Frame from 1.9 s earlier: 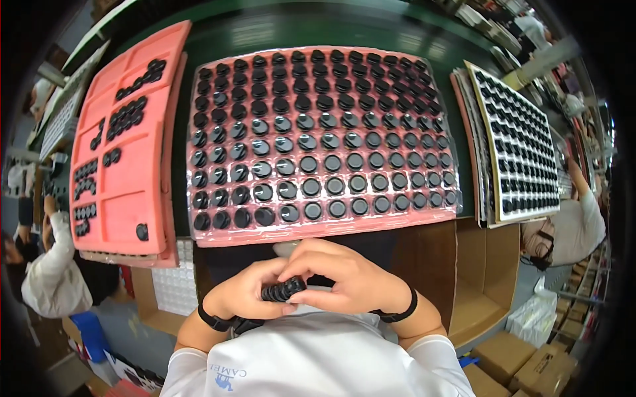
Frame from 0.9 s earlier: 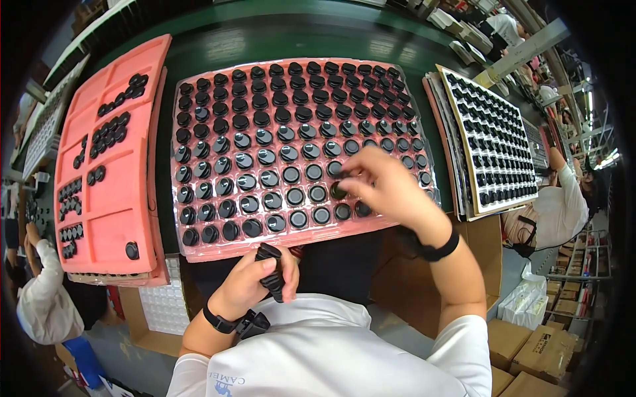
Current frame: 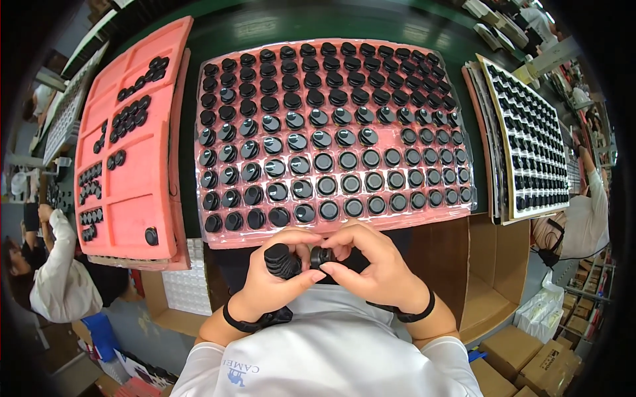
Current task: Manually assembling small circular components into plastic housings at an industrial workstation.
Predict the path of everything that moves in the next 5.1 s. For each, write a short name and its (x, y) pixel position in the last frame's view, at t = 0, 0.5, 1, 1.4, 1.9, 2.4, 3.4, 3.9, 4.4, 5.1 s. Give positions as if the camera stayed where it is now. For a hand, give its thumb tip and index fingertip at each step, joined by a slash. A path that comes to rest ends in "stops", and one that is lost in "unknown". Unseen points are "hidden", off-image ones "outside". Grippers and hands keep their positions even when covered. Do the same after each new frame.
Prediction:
stack of black oval caps: (282, 262) (270, 250) (271, 254) (267, 256) (263, 256) (261, 256) (279, 258) (286, 261) (294, 265) (272, 259)
round black plastic housing: (318, 257) (311, 257) (315, 254) (311, 258) (306, 258) (308, 258) (391, 140) stops
round black plastic housing: (408, 136) (408, 136) (408, 136) (408, 136) (408, 136) (408, 136) (408, 136) (408, 136) (408, 136) (389, 167)
black oval cap: (328, 256) (341, 246) (329, 252) (328, 256) (329, 246) (321, 256) (390, 137) stops
black oval cap: hidden hidden hidden hidden hidden hidden hidden hidden (315, 236) (390, 163)
left hand: (320, 275)/(315, 241) (301, 267)/(311, 241) (304, 266)/(302, 238) (302, 270)/(300, 239) (297, 276)/(296, 242) (295, 274)/(296, 242) (301, 268)/(307, 263) (309, 271)/(317, 267) (316, 273)/(322, 272) (304, 273)/(309, 253)
right hand: (330, 269)/(327, 244) (348, 240)/(328, 235) (315, 256)/(311, 233) (319, 252)/(310, 241) (312, 258)/(307, 239) (318, 265)/(313, 241) (395, 144)/(400, 132) (393, 138)/(397, 127) (325, 249)/(316, 229) (397, 172)/(397, 156)

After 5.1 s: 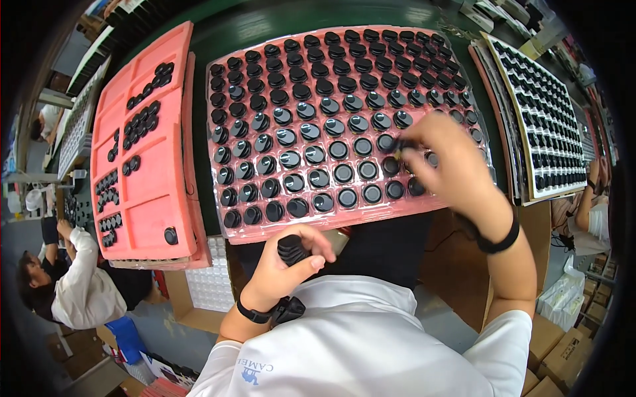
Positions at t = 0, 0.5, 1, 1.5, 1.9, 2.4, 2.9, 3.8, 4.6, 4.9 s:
stack of black oval caps: (292, 250) (286, 248) (286, 259) (287, 268) (286, 270) (279, 263) (291, 251) (322, 259) (309, 263) (299, 261)
round black plastic housing: (405, 150) (325, 247) (324, 248) (323, 251) (323, 252) (317, 250) (380, 179) (423, 119) stops
round black plastic housing: (441, 118) (441, 118) (441, 118) (441, 118) (441, 118) (441, 118) (441, 118) (441, 118) (444, 118) (427, 138)
black oval cap: (405, 145) (343, 238) (352, 238) (331, 247) (332, 247) (327, 247) (384, 175) (423, 117) stops
black oval cap: hidden hidden hidden hidden hidden hidden hidden hidden (446, 115) (430, 136)
left hand: (326, 262)/(330, 242) (321, 265)/(321, 227) (326, 266)/(312, 228) (327, 269)/(311, 234) (327, 273)/(314, 240) (323, 274)/(307, 233) (321, 257)/(325, 232) (346, 267)/(353, 252) (331, 266)/(338, 258) (329, 267)/(332, 246)
right hand: (414, 156)/(413, 139) (347, 250)/(336, 227) (361, 244)/(345, 217) (335, 244)/(328, 221) (334, 253)/(326, 224) (328, 268)/(325, 232) (398, 186)/(394, 165) (367, 222)/(359, 200) (449, 119)/(451, 107) (439, 146)/(439, 132)

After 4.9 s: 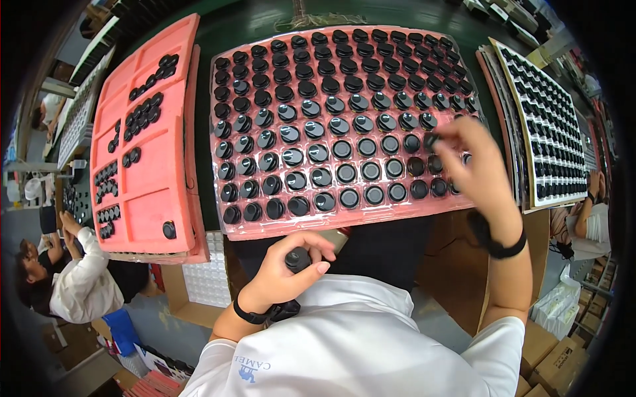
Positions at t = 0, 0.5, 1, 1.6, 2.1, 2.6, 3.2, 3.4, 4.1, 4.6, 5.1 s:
stack of black oval caps: (298, 260) (294, 258) (283, 245) (286, 250) (285, 251) (283, 250) (286, 246) (290, 243) (302, 253) (322, 262) (316, 262)
round black plastic housing: (432, 142) (333, 246) (325, 247) (326, 248) (323, 247) (321, 246) (322, 248) (346, 231) (446, 121) stops
round black plastic housing: (462, 123) (462, 123) (462, 123) (462, 123) (462, 123) (462, 123) (462, 123) (462, 123) (462, 123) (462, 123) (432, 162)
black oval cap: (434, 139) (343, 243) (357, 230) (343, 241) (338, 242) (338, 232) (332, 246) (351, 229) (447, 118) stops
black oval cap: hidden hidden hidden hidden hidden hidden hidden hidden hidden (326, 257) (433, 141)
left hand: (328, 267)/(332, 246) (335, 267)/(324, 225) (306, 260)/(324, 228) (318, 263)/(318, 228) (318, 265)/(317, 227) (314, 269)/(317, 229) (308, 257)/(320, 229) (314, 256)/(327, 229) (329, 254)/(339, 247) (345, 265)/(355, 253) (343, 266)/(351, 256)
right hand: (443, 149)/(444, 136) (349, 253)/(346, 230) (371, 215)/(337, 218) (332, 246)/(326, 224) (330, 249)/(321, 231) (332, 262)/(327, 223) (333, 259)/(330, 232) (360, 234)/(354, 213) (451, 122)/(453, 109) (345, 257)/(336, 243) (445, 143)/(447, 130)

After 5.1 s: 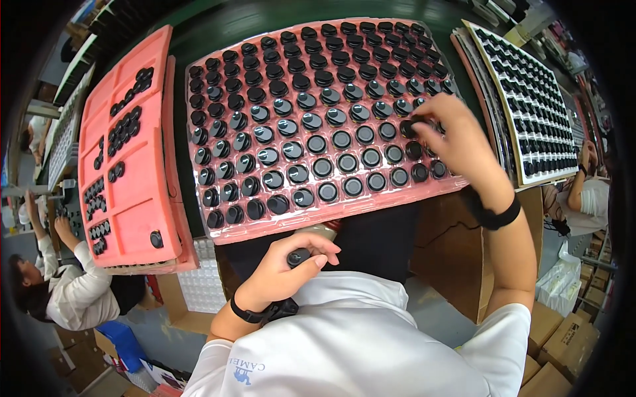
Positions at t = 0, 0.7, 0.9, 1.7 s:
stack of black oval caps: (299, 259) (296, 259) (290, 265) (277, 266)
round black plastic housing: (404, 147) (341, 229) (318, 242) (309, 243)
black oval cap: (409, 127) (349, 223) (329, 237) (321, 239)
left hand: (327, 261)/(334, 250) (332, 256)/(325, 224) (325, 258)/(314, 226) (316, 260)/(303, 229)
right hand: (422, 128)/(423, 114) (360, 227)/(356, 209) (336, 243)/(330, 228) (328, 240)/(320, 218)

